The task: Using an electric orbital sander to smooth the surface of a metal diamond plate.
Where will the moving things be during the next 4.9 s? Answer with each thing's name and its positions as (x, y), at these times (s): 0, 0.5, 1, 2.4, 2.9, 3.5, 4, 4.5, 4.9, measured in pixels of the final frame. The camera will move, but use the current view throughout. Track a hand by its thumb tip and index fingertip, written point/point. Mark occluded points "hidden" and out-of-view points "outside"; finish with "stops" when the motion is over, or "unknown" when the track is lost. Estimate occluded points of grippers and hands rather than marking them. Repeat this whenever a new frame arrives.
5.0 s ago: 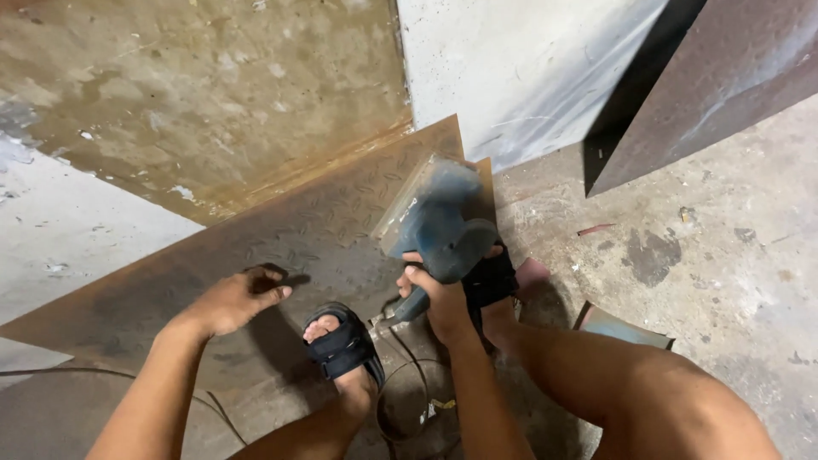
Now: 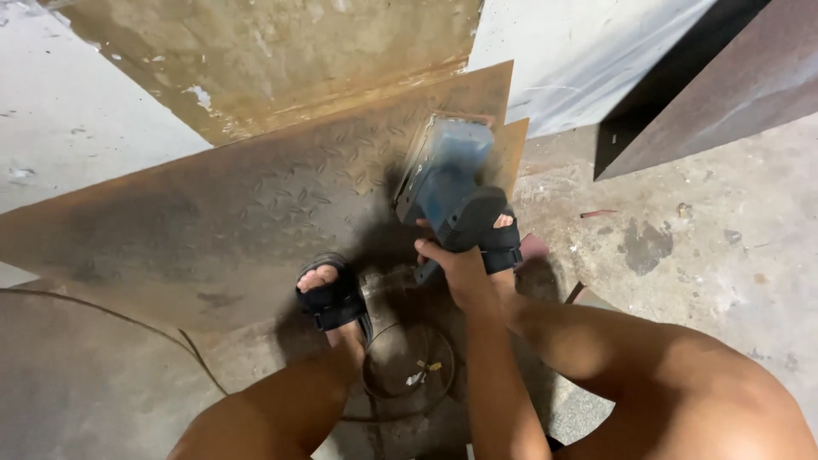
blue electric orbital sander: (450, 185) (453, 184) (467, 177) (401, 184) (421, 190) (400, 208) (391, 210) (390, 221) (380, 223)
right hand: (420, 240)/(422, 221) (417, 239)/(421, 222) (433, 223)/(430, 208) (408, 262)/(390, 245) (403, 287)/(380, 266) (379, 275)/(388, 259) (381, 279)/(390, 262) (381, 284)/(395, 258) (361, 291)/(375, 262)

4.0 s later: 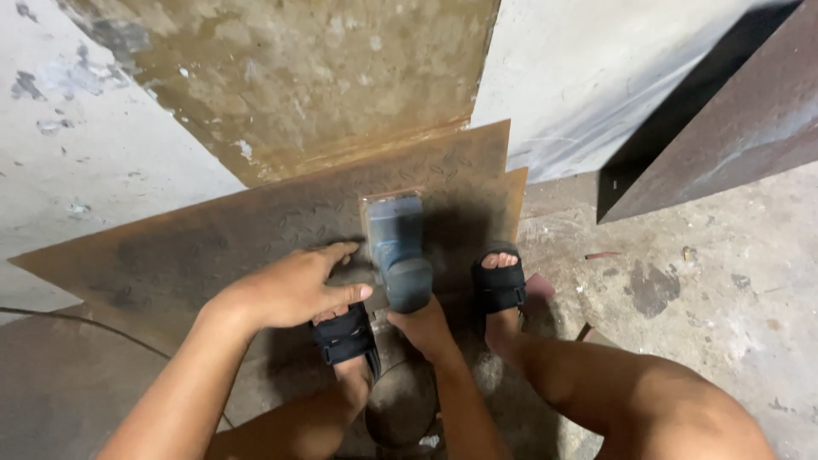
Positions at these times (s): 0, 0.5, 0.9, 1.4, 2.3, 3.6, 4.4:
blue electric orbital sander: (399, 249) (398, 259) (388, 260) (383, 259) (442, 244) (511, 241) (524, 229)
right hand: (388, 315)/(397, 298) (388, 320)/(403, 295) (369, 326)/(383, 298) (381, 325)/(391, 298) (414, 300)/(415, 299) (487, 290)/(482, 281) (501, 281)/(495, 269)

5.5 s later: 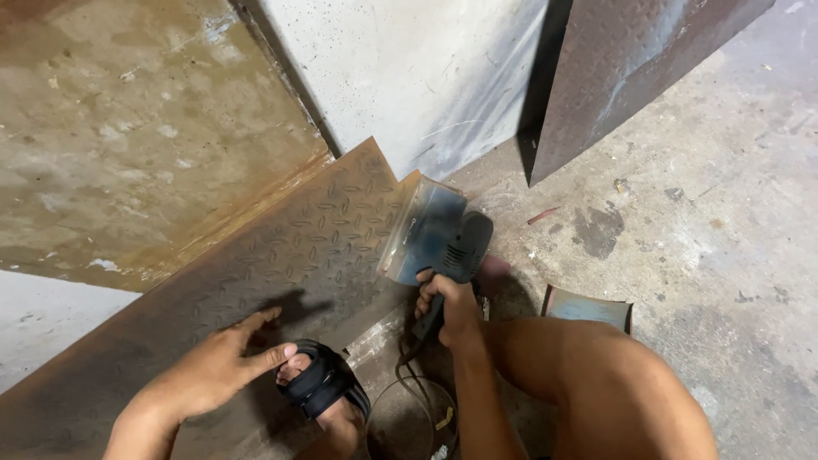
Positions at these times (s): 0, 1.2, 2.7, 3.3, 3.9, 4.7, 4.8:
blue electric orbital sander: (435, 238) (432, 245) (420, 250) (405, 260) (409, 255) (369, 292) (367, 290)
left hand: (291, 351)/(292, 312) (294, 350)/(283, 313) (289, 353)/(274, 314) (287, 352)/(272, 316) (285, 355)/(269, 320) stops
right hand: (428, 289)/(421, 281) (421, 293)/(415, 285) (415, 300)/(405, 292) (401, 319)/(390, 303) (407, 313)/(398, 301) (381, 361)/(373, 355) (378, 354)/(368, 350)

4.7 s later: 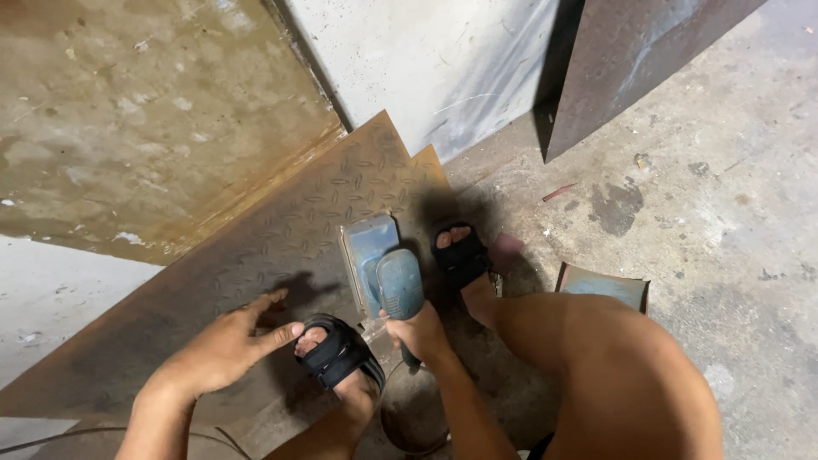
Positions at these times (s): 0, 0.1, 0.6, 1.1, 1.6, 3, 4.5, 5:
blue electric orbital sander: (382, 266) (380, 264) (366, 271) (397, 262) (340, 287) (403, 265) (428, 237) (374, 225)
left hand: (297, 328)/(282, 293) (297, 328)/(281, 294) (290, 333)/(277, 297) (271, 345)/(261, 312) (276, 339)/(264, 305) (286, 336)/(262, 313) (317, 324)/(310, 291) (402, 268)/(371, 206)
right hand: (395, 333)/(386, 327) (391, 326)/(381, 322) (374, 333)/(384, 340) (398, 326)/(392, 312) (355, 345)/(364, 343) (391, 323)/(400, 321) (421, 294)/(412, 281) (381, 293)/(387, 292)

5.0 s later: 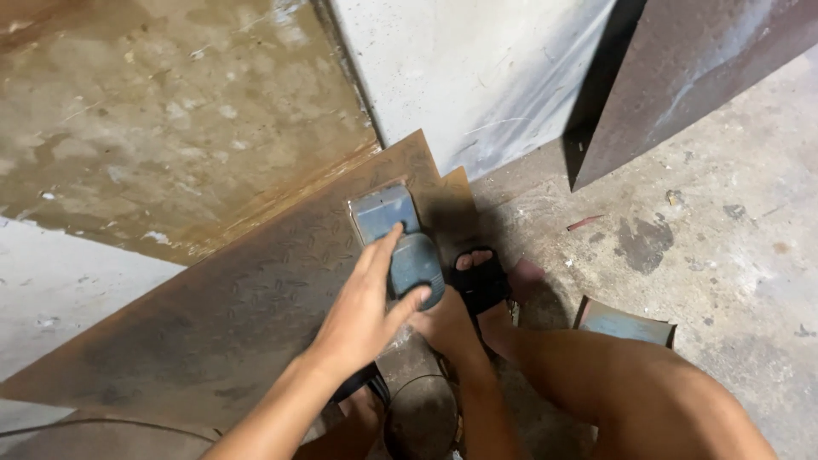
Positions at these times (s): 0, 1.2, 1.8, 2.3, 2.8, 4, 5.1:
blue electric orbital sander: (400, 245) (305, 284) (413, 233) (343, 274) (360, 259) (393, 284) (350, 274)
left hand: (428, 295)/(401, 228) (318, 321)/(313, 281) (438, 245)/(433, 210) (351, 306)/(357, 276) (378, 285)/(386, 253) (412, 306)/(413, 276) (364, 312)/(353, 286)
right hand: (399, 314)/(405, 314) (332, 339)/(350, 334) (427, 302)/(430, 312) (354, 331)/(373, 324) (376, 317)/(383, 324) (397, 346)/(404, 354) (357, 336)/(372, 317)

